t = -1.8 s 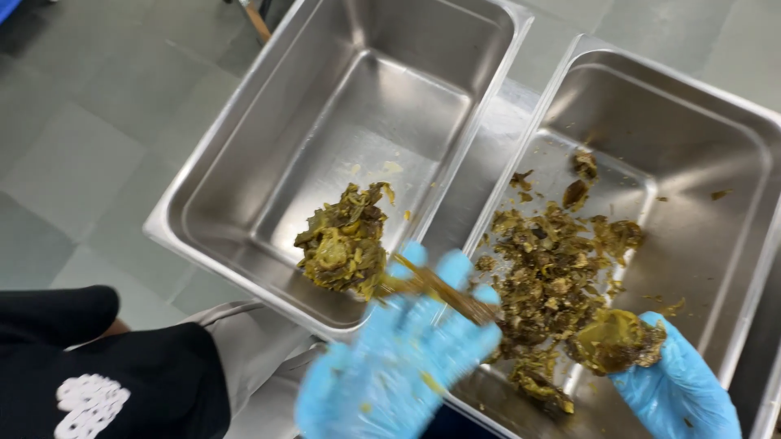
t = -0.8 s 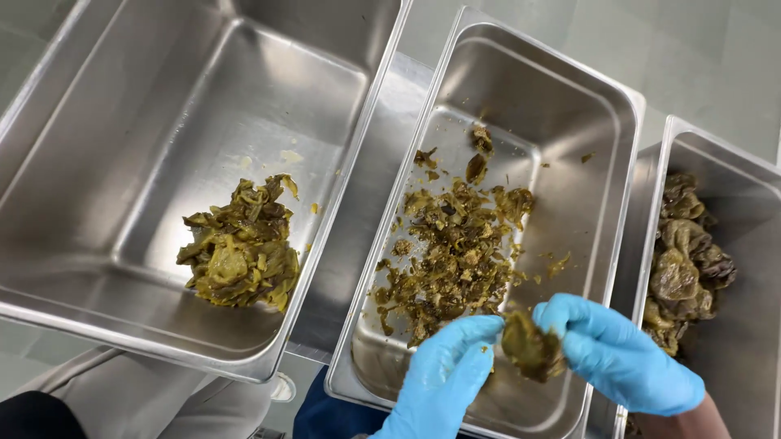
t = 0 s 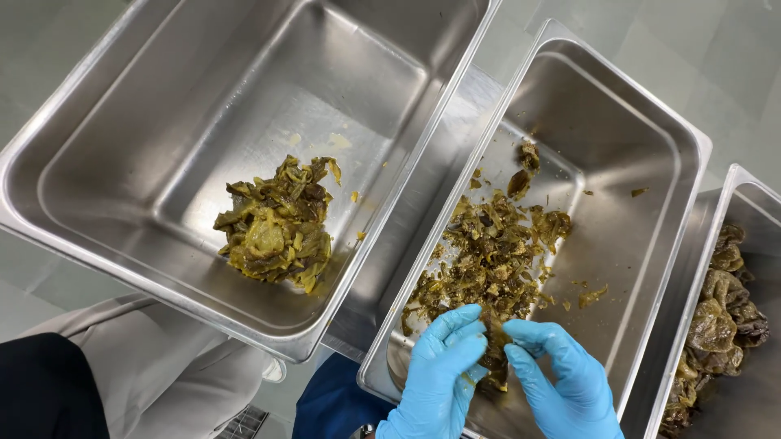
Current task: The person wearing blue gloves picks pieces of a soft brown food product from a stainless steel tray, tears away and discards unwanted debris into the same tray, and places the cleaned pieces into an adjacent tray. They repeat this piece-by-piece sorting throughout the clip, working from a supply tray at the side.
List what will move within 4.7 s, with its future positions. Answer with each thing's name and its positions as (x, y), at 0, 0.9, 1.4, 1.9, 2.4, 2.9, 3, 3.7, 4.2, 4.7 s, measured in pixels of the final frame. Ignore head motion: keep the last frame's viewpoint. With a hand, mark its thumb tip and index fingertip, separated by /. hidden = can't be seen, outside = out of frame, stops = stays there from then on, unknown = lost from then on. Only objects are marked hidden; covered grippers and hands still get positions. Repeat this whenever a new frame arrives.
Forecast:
large green-brown roasted pepper piece: (493, 345) (524, 345) (486, 374) (474, 355) (469, 351) (472, 355) (475, 353) (462, 351) (473, 349) (500, 344)
left hand: (473, 341)/(472, 311) (473, 351)/(491, 316) (417, 329)/(502, 317) (458, 394)/(484, 314) (466, 371)/(472, 308) (465, 370)/(470, 307) (465, 371)/(471, 308) (468, 362)/(473, 310) (461, 358)/(471, 310) (476, 351)/(480, 313)
right hand: (510, 355)/(512, 329) (552, 353)/(518, 316) (526, 372)/(526, 335) (476, 382)/(477, 364) (480, 371)/(481, 356) (494, 353)/(496, 342) (500, 351)/(501, 340) (470, 354)/(461, 332) (489, 329)/(489, 316) (528, 335)/(521, 327)

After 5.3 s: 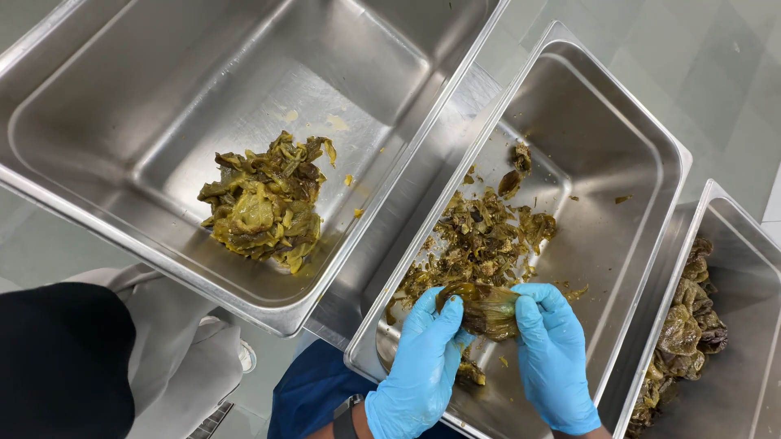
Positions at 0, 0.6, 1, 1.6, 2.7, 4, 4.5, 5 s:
large green-brown roasted pepper piece: (481, 309) (474, 301) (471, 299) (463, 294) (463, 311) (468, 312) (451, 305) (449, 299)
left hand: (456, 300)/(464, 289) (471, 308)/(475, 282) (466, 301)/(469, 272) (458, 294)/(459, 278) (477, 305)/(479, 289) (467, 300)/(473, 284) (451, 294)/(458, 275) (439, 293)/(456, 273)
right hand: (522, 303)/(512, 294) (507, 317)/(510, 293) (521, 320)/(511, 293) (520, 307)/(516, 293) (508, 335)/(506, 323) (532, 366)/(525, 350) (514, 402)/(510, 394) (555, 377)/(551, 368)

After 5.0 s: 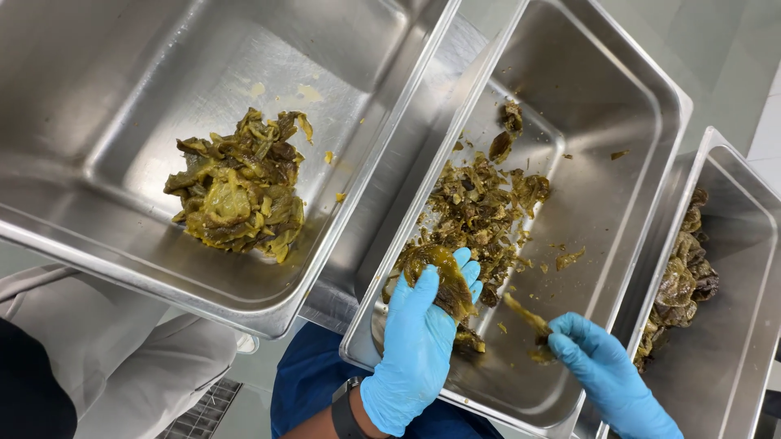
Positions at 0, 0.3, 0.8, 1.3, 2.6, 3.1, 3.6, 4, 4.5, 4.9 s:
large green-brown roasted pepper piece: (439, 278) (447, 276) (471, 311) hidden hidden hidden hidden hidden hidden hidden
stringy green-brown pepper scrap: (537, 332) (548, 325) (539, 297) (507, 279) (522, 324) (547, 315) (527, 288) (530, 237) (517, 188) hidden
small brown roasted pepper piece: hidden hidden hidden hidden (474, 293) (471, 284) (462, 278) (459, 278) (464, 276) (464, 284)
left hand: (428, 273)/(446, 249) (442, 287)/(460, 262) (393, 313)/(443, 275) (73, 199)/(233, 183) (467, 293)/(473, 281) (455, 288)/(463, 277) (443, 287)/(460, 272) stops
right hand: (554, 345)/(549, 335) (567, 327)/(555, 321) (565, 277)/(544, 274) (533, 263)/(514, 258) (530, 323)/(517, 314) (580, 306)/(556, 293) (551, 285)/(535, 247) (547, 253)/(544, 205) (533, 191)/(534, 162) (515, 240)/(518, 207)

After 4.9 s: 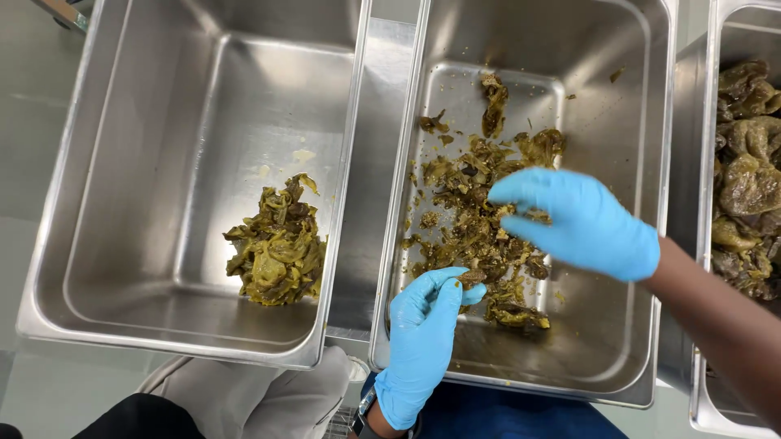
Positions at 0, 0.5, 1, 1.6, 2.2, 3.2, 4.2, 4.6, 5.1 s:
small brown roasted pepper piece: (471, 278) (470, 279) (487, 281) (486, 270) (469, 283) (482, 289) (486, 291) (499, 281) (500, 279)
left hand: (454, 286)/(464, 268) (457, 281)/(468, 277) (460, 283)/(474, 289) (450, 282)/(461, 281) (472, 299)/(476, 281) (477, 303)/(473, 293) (478, 306)/(478, 297) (471, 306)/(485, 283) (478, 303)/(483, 285)
right hand: (507, 218)/(495, 187) (487, 286)/(482, 266) (510, 274)/(487, 282) (521, 265)/(499, 262) (512, 271)/(493, 253) (499, 299)/(488, 289) (506, 293)/(494, 286) (520, 278)/(506, 268) (520, 276)/(508, 273)

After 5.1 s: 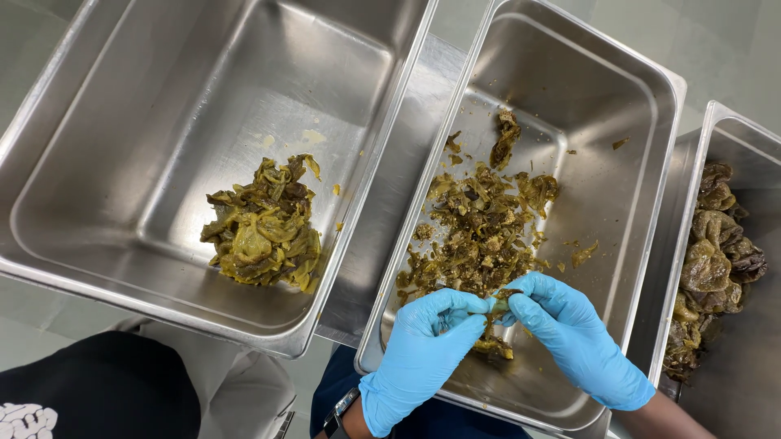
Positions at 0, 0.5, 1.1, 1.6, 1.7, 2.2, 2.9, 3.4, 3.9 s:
small brown roasted pepper piece: (500, 302) (500, 304) (509, 288) (487, 306) (490, 305) (496, 297) (485, 300) (485, 302) (493, 298)
left hand: (480, 321)/(486, 305) (476, 326)/(482, 315) (473, 318)/(478, 296) (476, 317)/(478, 301) (476, 320)/(480, 301) (467, 314)/(483, 299) (467, 312)/(477, 292) (474, 319)/(473, 293) (483, 327)/(481, 303)
right hand: (517, 304)/(504, 299) (518, 303)/(504, 300) (527, 295)/(513, 284) (491, 324)/(494, 292) (494, 320)/(497, 290) (507, 309)/(500, 288) (492, 322)/(487, 293) (495, 321)/(487, 301) (500, 314)/(491, 292)

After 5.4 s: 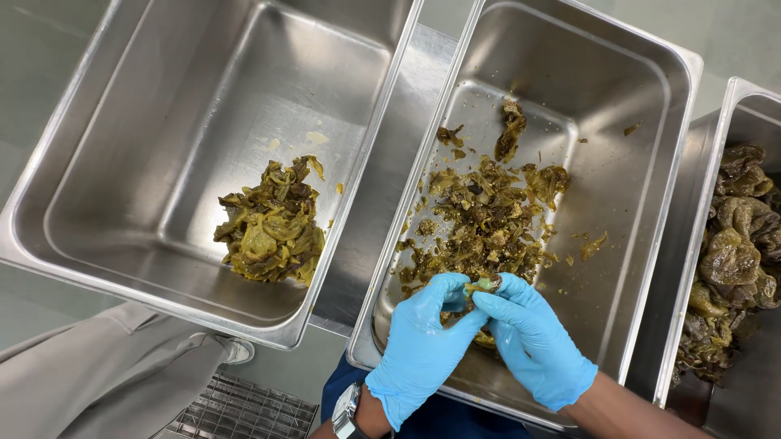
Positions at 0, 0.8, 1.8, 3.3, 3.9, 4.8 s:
small brown roasted pepper piece: (481, 288) (486, 284) (514, 263) hidden hidden hidden
left hand: (483, 313)/(468, 282) (494, 315)/(464, 275) (480, 310)/(474, 299) (252, 94)/(255, 87) (233, 172)/(215, 142) (484, 318)/(482, 289)
right hand: (484, 299)/(482, 286) (492, 293)/(482, 279) (517, 271)/(517, 262) (504, 326)/(513, 315) (559, 278)/(561, 264) (507, 328)/(503, 324)

